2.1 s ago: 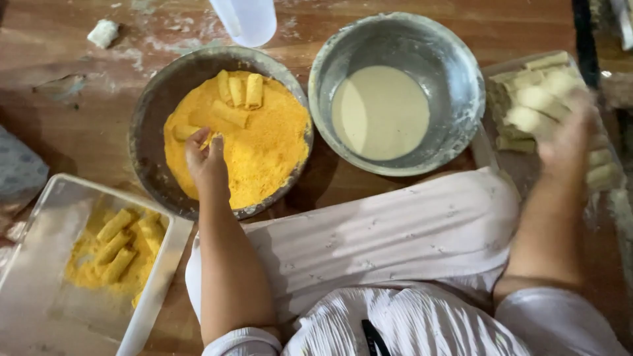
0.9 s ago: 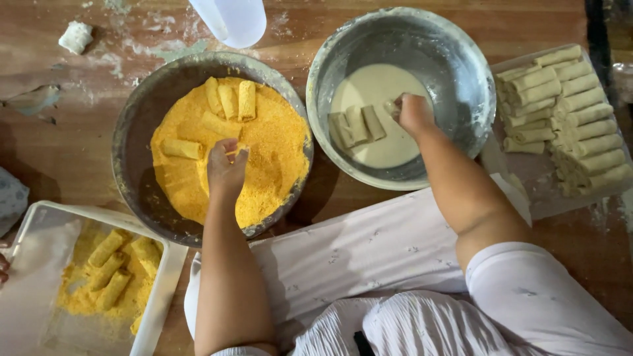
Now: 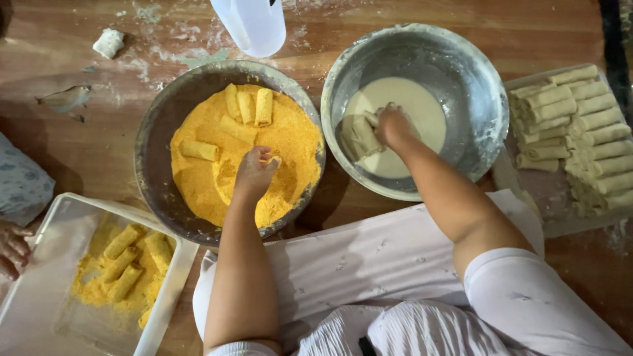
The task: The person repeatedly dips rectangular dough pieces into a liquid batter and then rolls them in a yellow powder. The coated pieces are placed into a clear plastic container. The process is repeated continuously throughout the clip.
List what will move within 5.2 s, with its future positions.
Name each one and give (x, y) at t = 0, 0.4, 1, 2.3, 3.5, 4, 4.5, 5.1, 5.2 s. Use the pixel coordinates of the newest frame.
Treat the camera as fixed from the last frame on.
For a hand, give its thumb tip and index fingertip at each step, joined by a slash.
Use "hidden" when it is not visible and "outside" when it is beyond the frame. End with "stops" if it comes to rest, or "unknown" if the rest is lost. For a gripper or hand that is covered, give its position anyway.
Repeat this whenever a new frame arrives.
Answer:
dough roll: (375, 119) (395, 101) (300, 163) (231, 127) (215, 124) stops
dough roll: hidden hidden hidden (373, 102) (301, 144) (217, 118) (205, 101) stops
dough roll: hidden hidden hidden hidden (386, 105) (415, 94) (331, 125) (279, 154) (279, 154)
left hand: (279, 162)/(270, 153) (290, 168)/(274, 153) (302, 164)/(293, 159) (241, 132)/(219, 139) (280, 172)/(274, 165) (206, 135)/(189, 144) (269, 149)/(270, 169) (257, 146)/(245, 152) (251, 149)/(242, 158)
right hand: (378, 128)/(384, 115) (375, 94)/(376, 109) (323, 122)/(320, 120) (357, 115)/(361, 98) (371, 114)/(387, 113) (408, 93)/(410, 97) (316, 143)/(311, 122) (357, 135)/(364, 117) (356, 132)/(367, 116)

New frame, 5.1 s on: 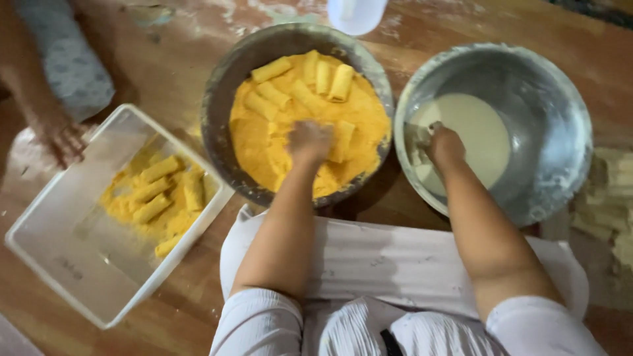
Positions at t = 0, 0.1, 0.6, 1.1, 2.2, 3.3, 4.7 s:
dough roll: (341, 141) (341, 141) (342, 123) (281, 101) (287, 123) stops
dough roll: hidden hidden (421, 133) (459, 124) (385, 127) (357, 130) (332, 80)
dough roll: hidden hidden hidden hidden hidden (436, 129) (458, 123)
left hand: (325, 126)/(308, 128) (318, 127)/(303, 133) (371, 141)/(357, 127) (306, 99)/(281, 92) (387, 142)/(370, 135) (351, 115)/(337, 122) (335, 95)/(320, 82)
right hand: (421, 147)/(433, 131) (420, 144)/(436, 131) (421, 138)/(426, 137) (453, 124)/(448, 126) (438, 98)/(442, 95) (424, 132)/(437, 134) (461, 105)/(444, 108)

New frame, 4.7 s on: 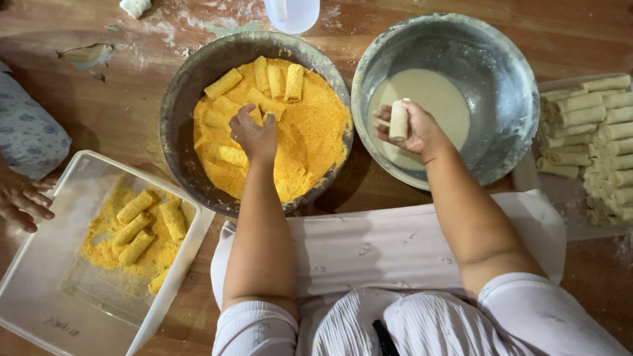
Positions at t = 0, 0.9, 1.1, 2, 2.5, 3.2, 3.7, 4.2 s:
dough roll: (265, 105) (259, 122) (259, 122) (259, 122) (259, 122) (259, 122) (259, 122) hidden
dough roll: (400, 120) (326, 140) (306, 146) hidden hidden hidden hidden hidden
dough roll: hidden (427, 102) (380, 111) (313, 139) (321, 142) (324, 143) (315, 140) (236, 107)
dough roll: hidden hidden hidden hidden hidden hidden (514, 102) (429, 110)
left hand: (274, 118)/(255, 109) (317, 149)/(306, 130) (312, 142)/(298, 144) (307, 127)/(278, 129) (310, 119)/(293, 125) (334, 121)/(308, 111) (324, 142)/(308, 135) (240, 106)/(213, 109)
right hand: (398, 102)/(383, 108) (433, 106)/(433, 95) (378, 118)/(377, 104) (536, 172)/(542, 172) unknown

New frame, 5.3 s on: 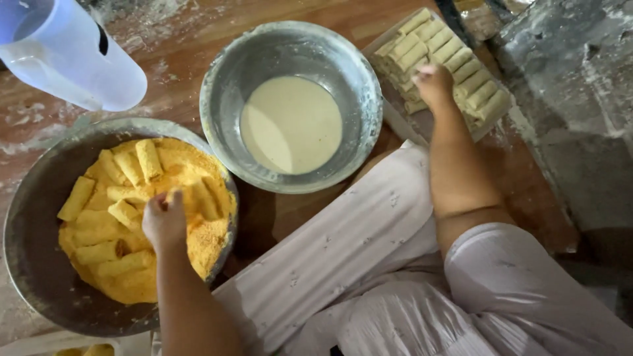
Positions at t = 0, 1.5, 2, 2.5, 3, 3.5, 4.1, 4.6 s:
dough roll: (206, 198) (111, 218) hidden hidden hidden hidden hidden hidden
bunch of pale dough rolls: hidden (410, 77) (360, 105) (304, 136) (298, 137) (292, 135) stops
dough roll: hidden hidden hidden hidden (307, 122) (312, 100) (187, 216) hidden
dough roll: hidden hidden hidden hidden hidden hidden (246, 142) (177, 207)
left hand: (178, 193)/(166, 201) (99, 215)/(87, 232) (100, 219)/(44, 232) (132, 218)/(93, 215) (153, 217)/(131, 210) (173, 210)/(159, 203) (209, 207)/(186, 213) (205, 202)/(169, 210)

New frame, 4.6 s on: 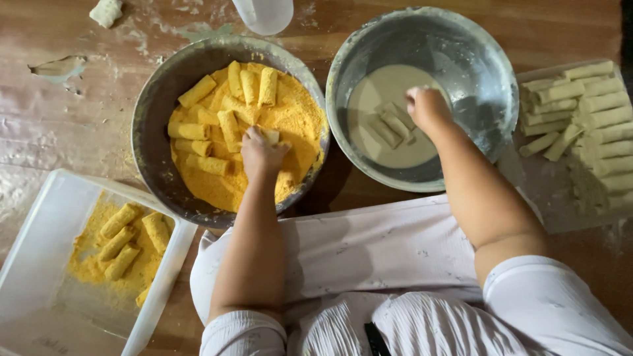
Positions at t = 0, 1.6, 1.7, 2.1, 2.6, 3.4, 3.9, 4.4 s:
dough roll: hidden (318, 143) (309, 137) (289, 132) hidden hidden hidden hidden
dough roll: hidden (413, 109) (413, 109) (409, 113) (418, 92) (306, 148) (301, 146) (260, 106)
dough roll: hidden hidden hidden (390, 137) (390, 137) (390, 137) (382, 128) (367, 114)
left hand: (292, 145)/(261, 136) (279, 137)/(283, 138) (279, 122)/(292, 141) (299, 138)/(280, 134) (314, 156)/(299, 138) (316, 144)/(304, 142) (286, 123)/(279, 131) (272, 114)/(264, 117)
right hand: (405, 106)/(405, 100) (322, 140)/(314, 129) (323, 122)/(318, 119) (421, 111)/(418, 102) (415, 94)/(422, 83) (368, 97)/(366, 95) (392, 138)/(390, 125) (361, 108)/(360, 103)

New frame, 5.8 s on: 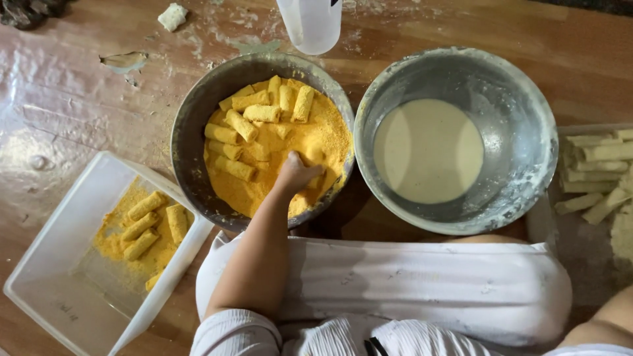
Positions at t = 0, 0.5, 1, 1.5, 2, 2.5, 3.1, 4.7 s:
dough roll: (314, 158) (307, 163) (272, 104) stops
bunch of pale dough rolls: hidden hidden hidden (615, 211) outside (404, 188) (369, 152) (369, 152)
dough roll: hidden hidden hidden hidden hidden hidden (415, 154) (309, 168)
left hand: (325, 171)/(303, 164) (311, 181)/(305, 155) (240, 129)/(233, 126) (218, 156)/(213, 149) (253, 152)/(250, 146) (256, 153)/(247, 147) (256, 161)/(267, 150) (306, 167)/(304, 169)

